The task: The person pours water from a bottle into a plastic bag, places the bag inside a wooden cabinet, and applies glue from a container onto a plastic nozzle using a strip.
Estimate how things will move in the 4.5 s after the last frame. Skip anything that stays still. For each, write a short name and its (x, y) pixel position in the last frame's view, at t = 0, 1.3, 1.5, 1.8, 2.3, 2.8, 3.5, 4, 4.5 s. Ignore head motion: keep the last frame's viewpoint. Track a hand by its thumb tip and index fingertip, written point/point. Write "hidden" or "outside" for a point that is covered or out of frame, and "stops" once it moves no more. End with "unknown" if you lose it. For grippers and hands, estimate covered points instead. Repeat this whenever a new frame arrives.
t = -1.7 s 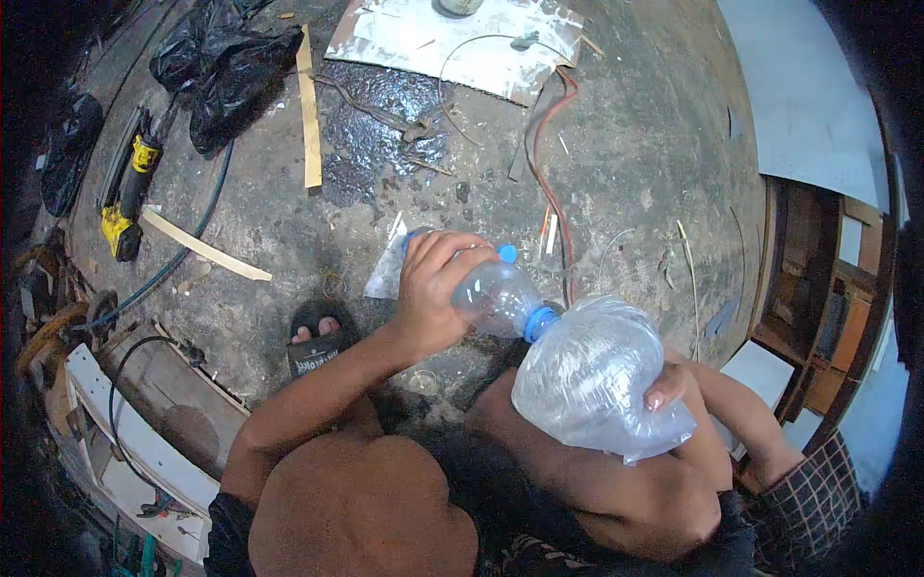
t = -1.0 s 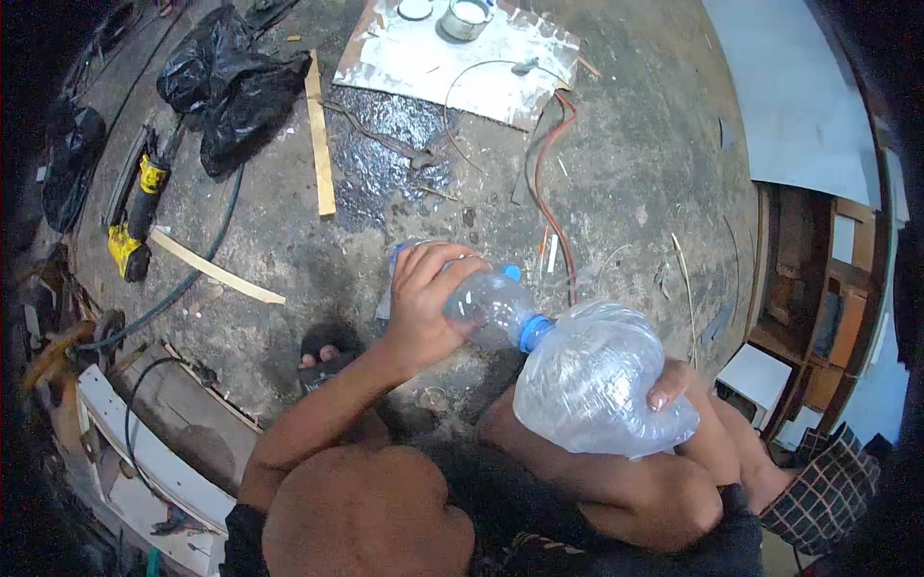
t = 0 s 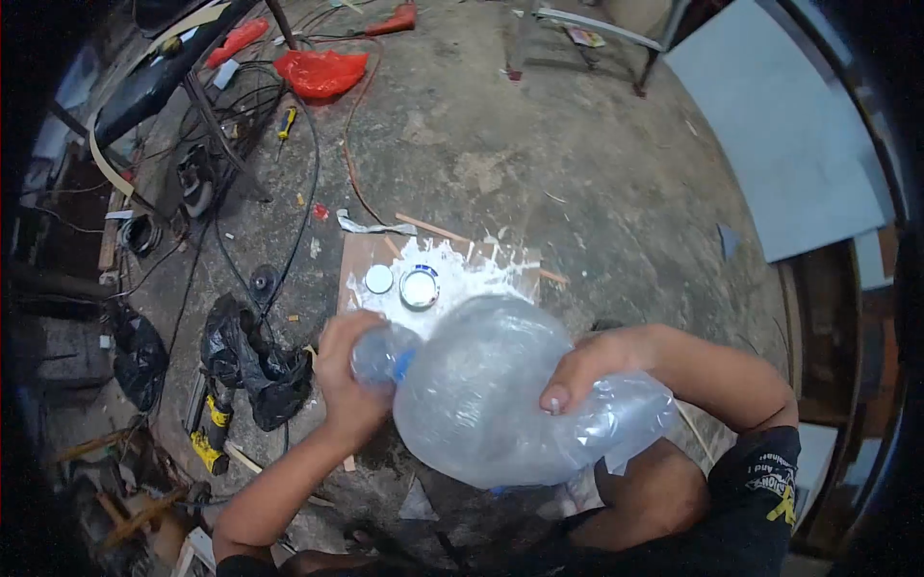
clear plastic bottle with blue neck: (375, 356) (404, 222) (492, 302) (551, 371) (574, 354) (595, 258) (597, 213) (600, 217) (596, 221)
clear plastic bag: (502, 392) (567, 161) (614, 231) (645, 293) (638, 284) (633, 184) (645, 155) (651, 157) hidden
left hand: (404, 361)/(379, 325) (449, 220)/(390, 188) (510, 302)/(473, 280) (563, 372)/(525, 366) (583, 350)/(553, 344) (606, 255)/(577, 246) (602, 213)/(578, 204) (606, 216)/(581, 210) (605, 216)/(577, 217)
right hand: (530, 397)/(507, 414) (579, 102)/(540, 137) (622, 207)/(595, 229) (649, 273)/(632, 296) (638, 272)/(643, 292) (633, 174)/(643, 190) (656, 153)/(645, 163) (667, 152)/(644, 165) unknown

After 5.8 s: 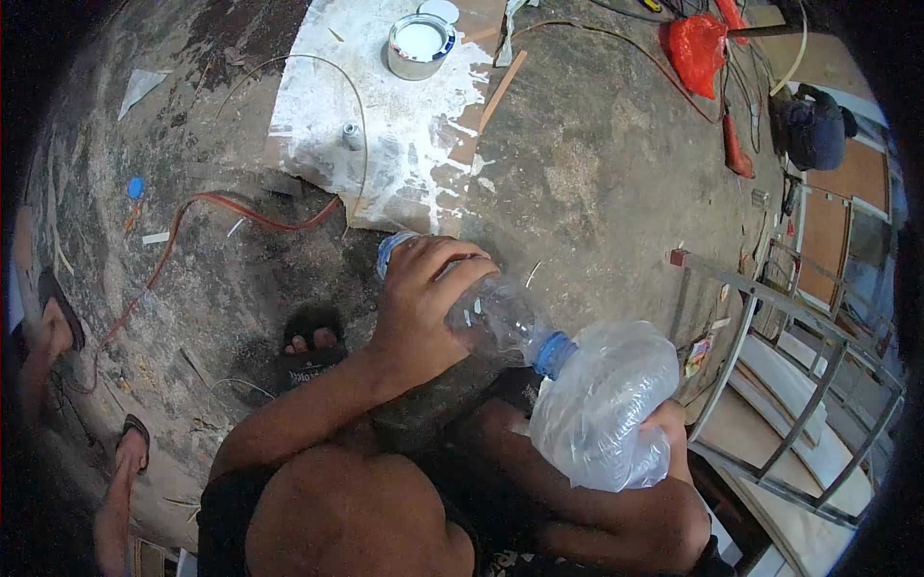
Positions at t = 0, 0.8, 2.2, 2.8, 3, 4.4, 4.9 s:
clear plastic bottle with blue neck: (482, 307) (486, 312) (491, 319) (492, 321) (493, 321) (469, 315) (447, 311)
clear plastic bag: hidden hidden hidden (606, 412) (605, 412) (582, 391) (551, 391)
left hand: (490, 320)/(489, 268) (502, 324)/(493, 271) (510, 339)/(500, 277) (510, 338)/(501, 283) (510, 339)/(502, 283) (491, 337)/(475, 279) (475, 332)/(457, 281)

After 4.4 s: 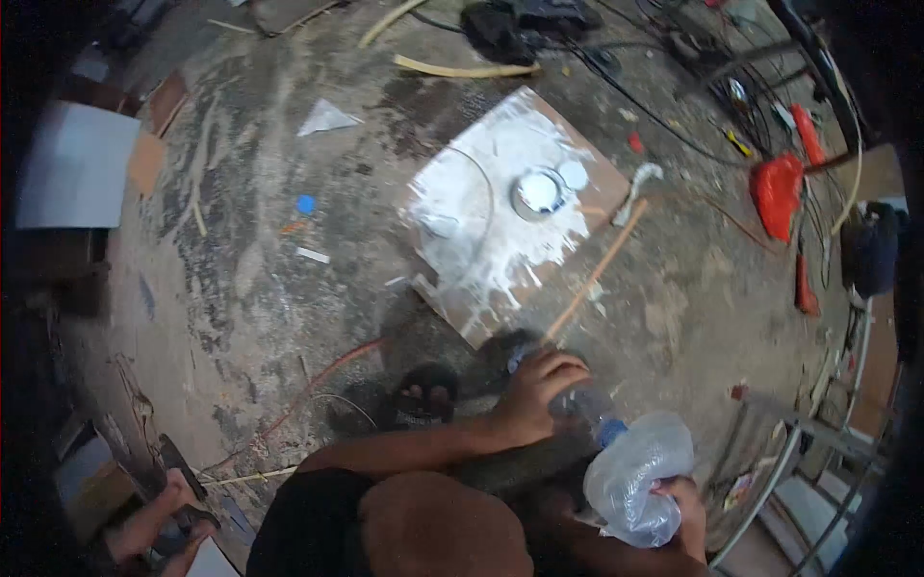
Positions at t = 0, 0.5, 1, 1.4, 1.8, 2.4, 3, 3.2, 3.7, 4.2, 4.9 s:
clear plastic bottle with blue neck: (573, 401) (558, 395) (537, 383) (537, 391) (522, 389) (519, 388) (508, 379) stops
clear plastic bag: (637, 477) (613, 475) (599, 447) (587, 462) (573, 456) (570, 458) stops
left hand: (584, 421)/(584, 377) (572, 416)/(571, 375) (545, 403)/(537, 360) (541, 407)/(536, 359) (533, 408)/(520, 354) (527, 416)/(520, 355) (481, 420)/(497, 341) (486, 420)/(504, 344) (508, 424)/(517, 354) (460, 256)/(425, 241) (460, 240)/(413, 219)
right hand: (643, 487)/(636, 464) (621, 489)/(614, 466) (603, 454)/(598, 431) (593, 473)/(585, 449) (579, 469)/(573, 447) (577, 472)/(569, 452) (575, 471)/(567, 448) (576, 477)/(566, 453) (574, 477)/(564, 448) (574, 481)/(566, 448) (573, 473)/(566, 440)

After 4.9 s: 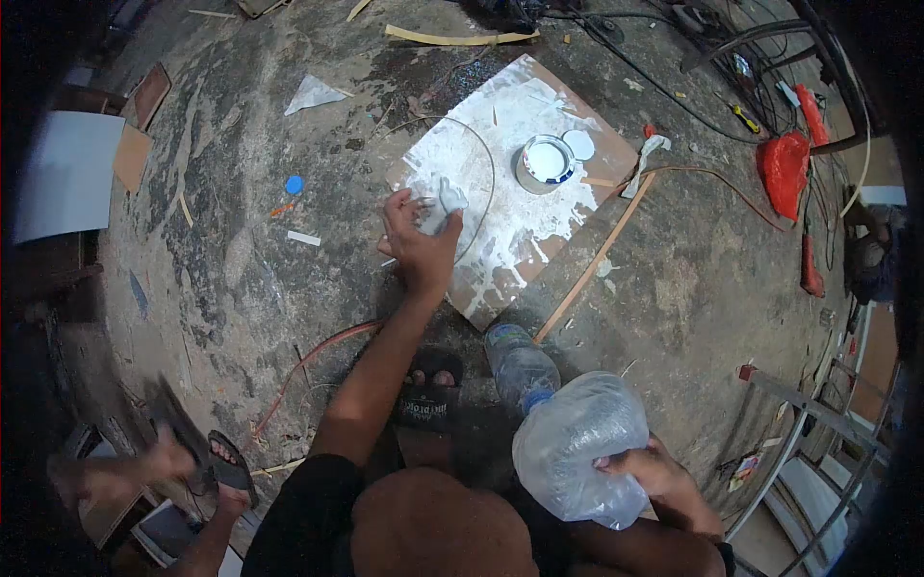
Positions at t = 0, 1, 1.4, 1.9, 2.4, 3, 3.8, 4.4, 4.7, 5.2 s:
small paint-covered nozzle: (446, 201) (453, 208) (459, 210) (508, 232) (512, 257) (500, 247) (513, 239) (504, 238) (502, 237) (500, 231)
left hand: (462, 215)/(409, 194) (461, 219)/(429, 191) (465, 224)/(440, 197) (499, 251)/(463, 214) (508, 273)/(496, 238) (507, 269)/(486, 232) (512, 254)/(496, 214) (503, 254)/(490, 214) (501, 254)/(488, 213) (503, 245)/(490, 206)

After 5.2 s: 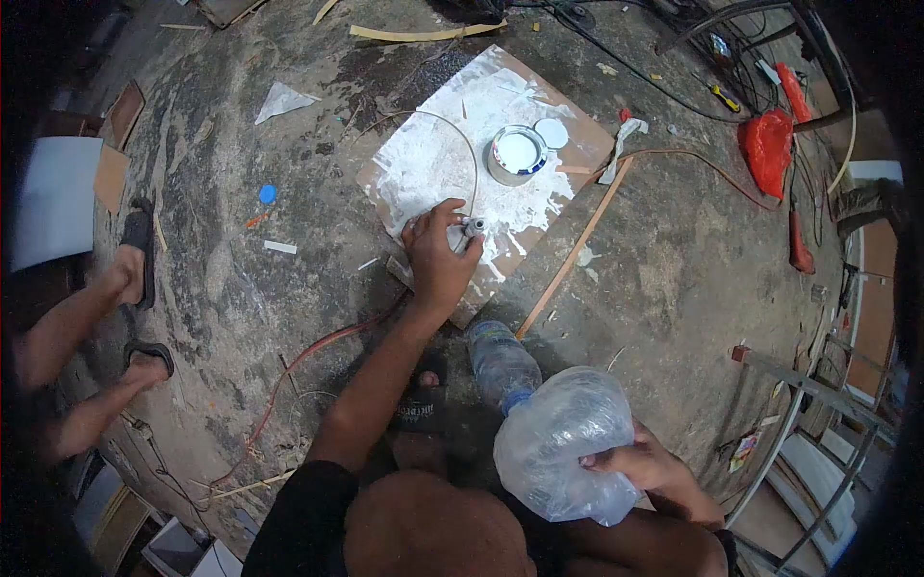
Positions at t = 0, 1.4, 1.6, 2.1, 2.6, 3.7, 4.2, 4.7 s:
clear plastic bottle with blue neck: (502, 365) (504, 371) (511, 370) (541, 367) (564, 356) (590, 347) stops
clear plastic bag: (563, 444) (564, 447) (571, 443) (617, 447) (633, 453) (686, 433) stops
left hand: (478, 240)/(462, 202) (515, 387)/(508, 325) (519, 390)/(512, 330) (545, 379)/(538, 324) (569, 368)/(565, 309) (565, 347)/(580, 297) stops
right hand: (578, 463)/(564, 420) (579, 465)/(569, 424) (585, 465)/(574, 425) (630, 468)/(609, 438) (639, 494)/(616, 443) (700, 450)/(676, 397) (698, 440)/(686, 403) (694, 437)/(694, 396)

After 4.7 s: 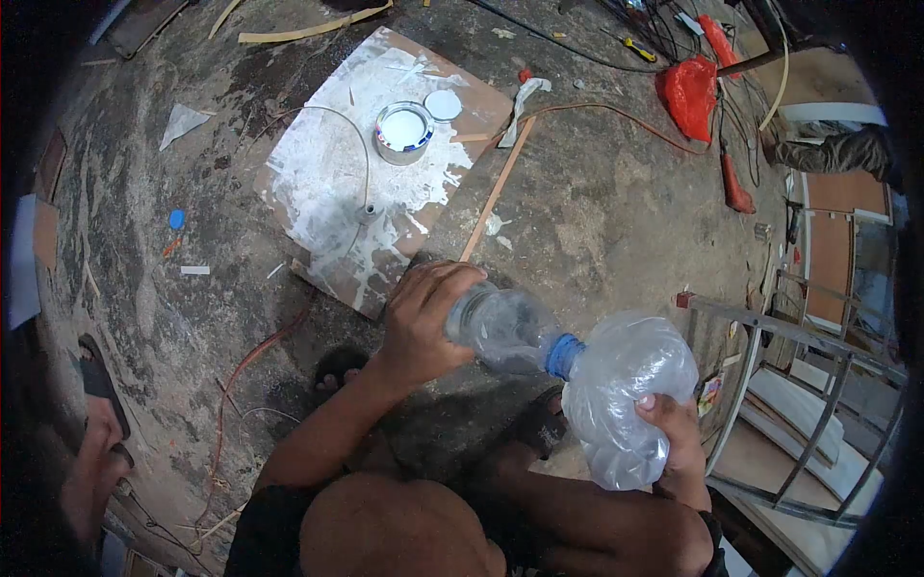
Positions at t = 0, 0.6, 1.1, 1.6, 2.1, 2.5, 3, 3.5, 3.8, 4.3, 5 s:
clear plastic bag: (627, 394) (630, 397) (626, 396) (620, 391) (614, 392) (602, 386) (610, 384) (605, 375) (595, 374) (589, 376) (590, 380)
left hand: (473, 329)/(478, 274) (473, 331)/(480, 275) (470, 332)/(472, 276) (490, 332)/(477, 283) (479, 339)/(487, 280) (484, 338)/(484, 278) (494, 325)/(486, 277) (485, 331)/(487, 276) (490, 329)/(487, 272) (504, 333)/(497, 273) (275, 503)/(272, 475)
right hand: (631, 403)/(627, 356) (629, 406)/(633, 356) (618, 406)/(616, 368) (628, 389)/(608, 365) (625, 388)/(615, 362) (613, 391)/(598, 368) (617, 384)/(591, 366) (615, 373)/(605, 350) (605, 369)/(597, 345) (598, 380)/(590, 350) (595, 385)/(586, 353)

